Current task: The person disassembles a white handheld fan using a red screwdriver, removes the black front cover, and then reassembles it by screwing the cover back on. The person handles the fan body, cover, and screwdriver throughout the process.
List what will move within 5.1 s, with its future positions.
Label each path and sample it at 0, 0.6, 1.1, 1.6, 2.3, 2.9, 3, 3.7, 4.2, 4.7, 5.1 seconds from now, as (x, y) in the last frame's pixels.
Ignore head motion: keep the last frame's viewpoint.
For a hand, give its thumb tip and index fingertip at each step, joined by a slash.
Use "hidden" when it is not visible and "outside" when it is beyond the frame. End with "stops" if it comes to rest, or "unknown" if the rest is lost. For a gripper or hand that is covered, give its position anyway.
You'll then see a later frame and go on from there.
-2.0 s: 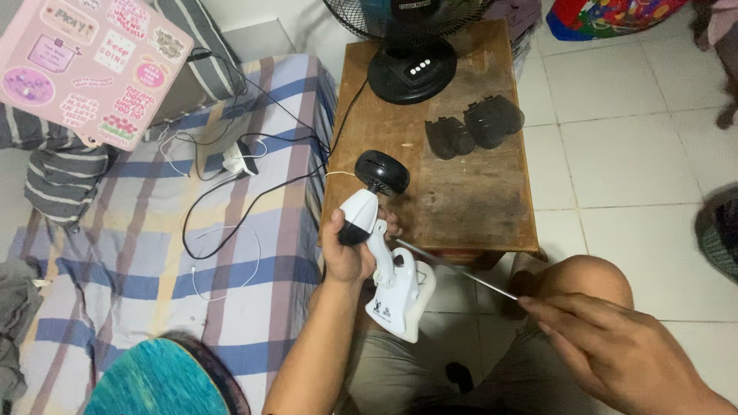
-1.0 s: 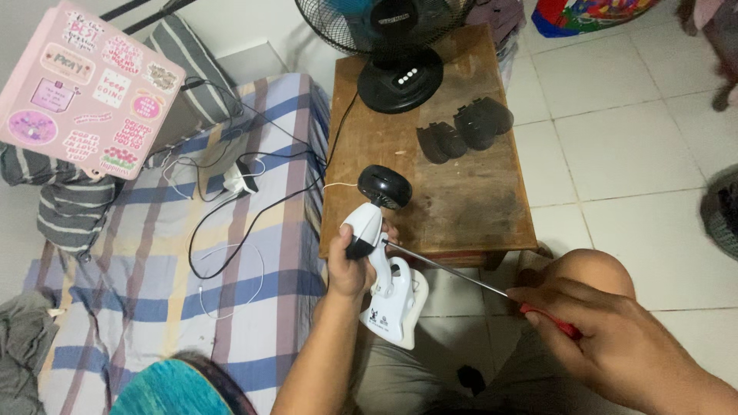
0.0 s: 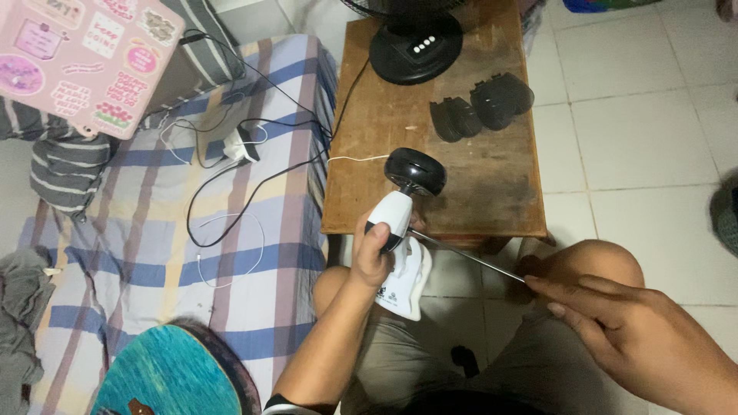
white clip fan with black motor head: (398, 231) (385, 234) (414, 227) (414, 229) (430, 225) (408, 227) (414, 231) (421, 236) (388, 240) (394, 272) (400, 269)
red-handled screwdriver: (507, 274) (534, 262) (458, 188) (450, 188) (460, 160) (478, 218) (487, 252) (517, 186) (474, 202) (514, 309) (525, 311)
left hand: (382, 229)/(411, 212) (343, 203)/(381, 190) (401, 211)/(427, 203) (397, 212)/(422, 195) (423, 248)/(428, 227) (413, 254)/(423, 250) (415, 250)/(424, 250) (364, 250)/(351, 234) (363, 268)/(374, 258) (346, 301)/(381, 278) (368, 309)/(383, 275)
right hand: (554, 313)/(534, 285) (513, 305)/(526, 292) (419, 242)/(435, 243) (420, 238)/(444, 246) (425, 213)/(447, 219) (459, 270)/(461, 245) (450, 306)/(469, 285) (450, 240)/(476, 245) (441, 268)/(452, 253) (522, 357)/(519, 335) (540, 362)/(536, 326)

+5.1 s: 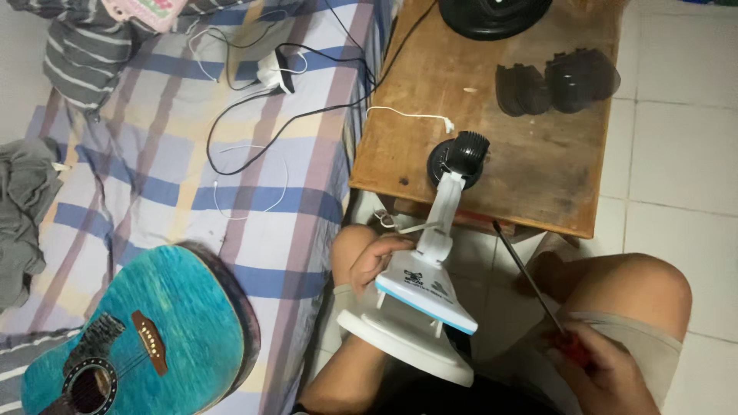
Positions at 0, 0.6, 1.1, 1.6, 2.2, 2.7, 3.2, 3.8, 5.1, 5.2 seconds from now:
white clip fan with black motor head: (434, 244) (448, 244) (449, 233) (463, 232) (409, 224) (399, 219) (398, 227) (401, 227) (404, 237) (405, 237)
red-handled screwdriver: (545, 305) (548, 308) (550, 290) (588, 257) (429, 186) (543, 316) (551, 316) (546, 306) (549, 333) (551, 333)
left hand: (393, 282)/(411, 248) (448, 306)/(413, 253) (430, 279)/(418, 241) (447, 301)/(418, 234) (375, 243)/(404, 220) (328, 227)/(383, 209) (340, 226)/(395, 211) (352, 221)/(390, 211) (375, 233)/(397, 223) (376, 234)/(397, 225)
right hand: (552, 358)/(554, 323) (550, 356)/(544, 333) (547, 338)/(535, 313) (529, 332)/(538, 283) (438, 246)/(435, 217) (585, 348)/(590, 314) (598, 344)/(600, 321) (625, 353)/(604, 318) (591, 371)/(586, 342) (594, 371)/(586, 342)

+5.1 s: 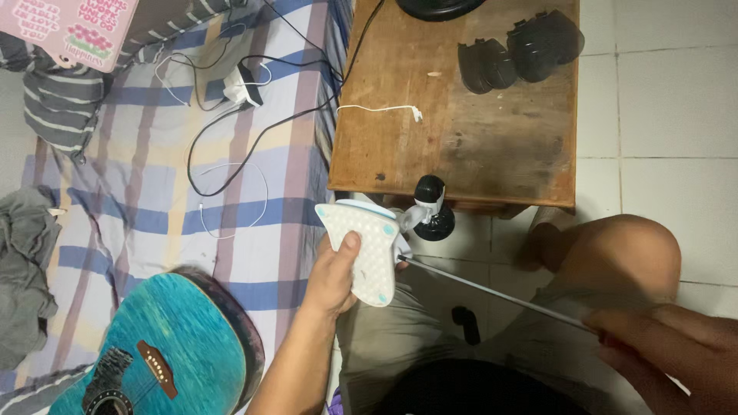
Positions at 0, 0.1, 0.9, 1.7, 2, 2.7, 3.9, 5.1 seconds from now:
white clip fan with black motor head: (386, 233) (387, 232) (379, 234) (382, 243) (385, 242) (386, 248) (392, 255) (408, 193)
red-handled screwdriver: (551, 314) (552, 313) (540, 300) (549, 295) (537, 299) (526, 305) (530, 308) (524, 230)
left hand: (353, 234)/(380, 218) (355, 235)/(380, 221) (304, 255)/(353, 229) (303, 268)/(361, 227) (307, 269)/(356, 228) (325, 294)/(366, 234) (342, 312)/(373, 243) (387, 228)/(400, 186)
right hand: (598, 349)/(590, 319) (600, 349)/(590, 319) (595, 338)/(590, 319) (611, 331)/(601, 304) (601, 334)/(590, 306) (605, 357)/(580, 326) (619, 352)/(588, 327) (580, 266)/(548, 232)

